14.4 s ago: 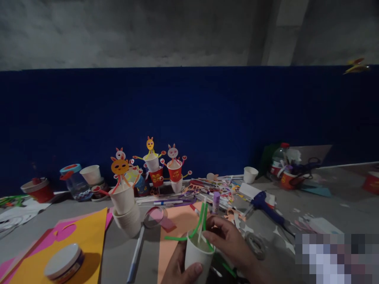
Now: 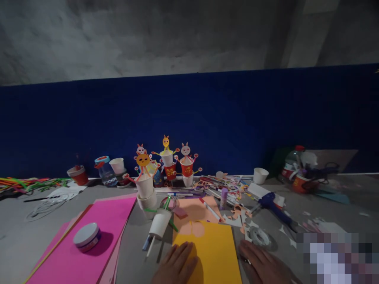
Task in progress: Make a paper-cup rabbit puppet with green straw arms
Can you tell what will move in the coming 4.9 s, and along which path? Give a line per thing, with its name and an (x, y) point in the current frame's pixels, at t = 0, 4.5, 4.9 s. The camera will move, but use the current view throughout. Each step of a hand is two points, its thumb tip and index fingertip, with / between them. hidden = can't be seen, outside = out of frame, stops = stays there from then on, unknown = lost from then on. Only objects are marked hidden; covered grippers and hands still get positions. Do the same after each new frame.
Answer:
bunch of pale striped straws: hidden (221, 168) (207, 211)
right hand: (251, 265)/(238, 250) (222, 169)/(222, 167) (232, 221)/(223, 219)

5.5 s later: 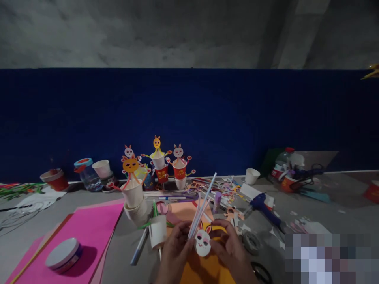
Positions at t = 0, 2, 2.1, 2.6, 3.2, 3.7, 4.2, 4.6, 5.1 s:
bunch of pale striped straws: (202, 207) (194, 200) stops
left hand: (194, 236)/(192, 225) (195, 243)/(200, 242) (197, 244)/(199, 238) (195, 244)/(198, 241) (191, 245)/(197, 233) (189, 248)/(191, 258) (184, 248)/(188, 253) (180, 242)/(184, 247) (195, 239)/(196, 249)
right hand: (211, 240)/(211, 228) (205, 245)/(204, 249) (206, 245)/(204, 249) (206, 245)/(202, 247) (208, 246)/(204, 247) (208, 248)/(204, 249) (206, 250)/(202, 247) (214, 245)/(209, 244) (214, 241)/(210, 239)

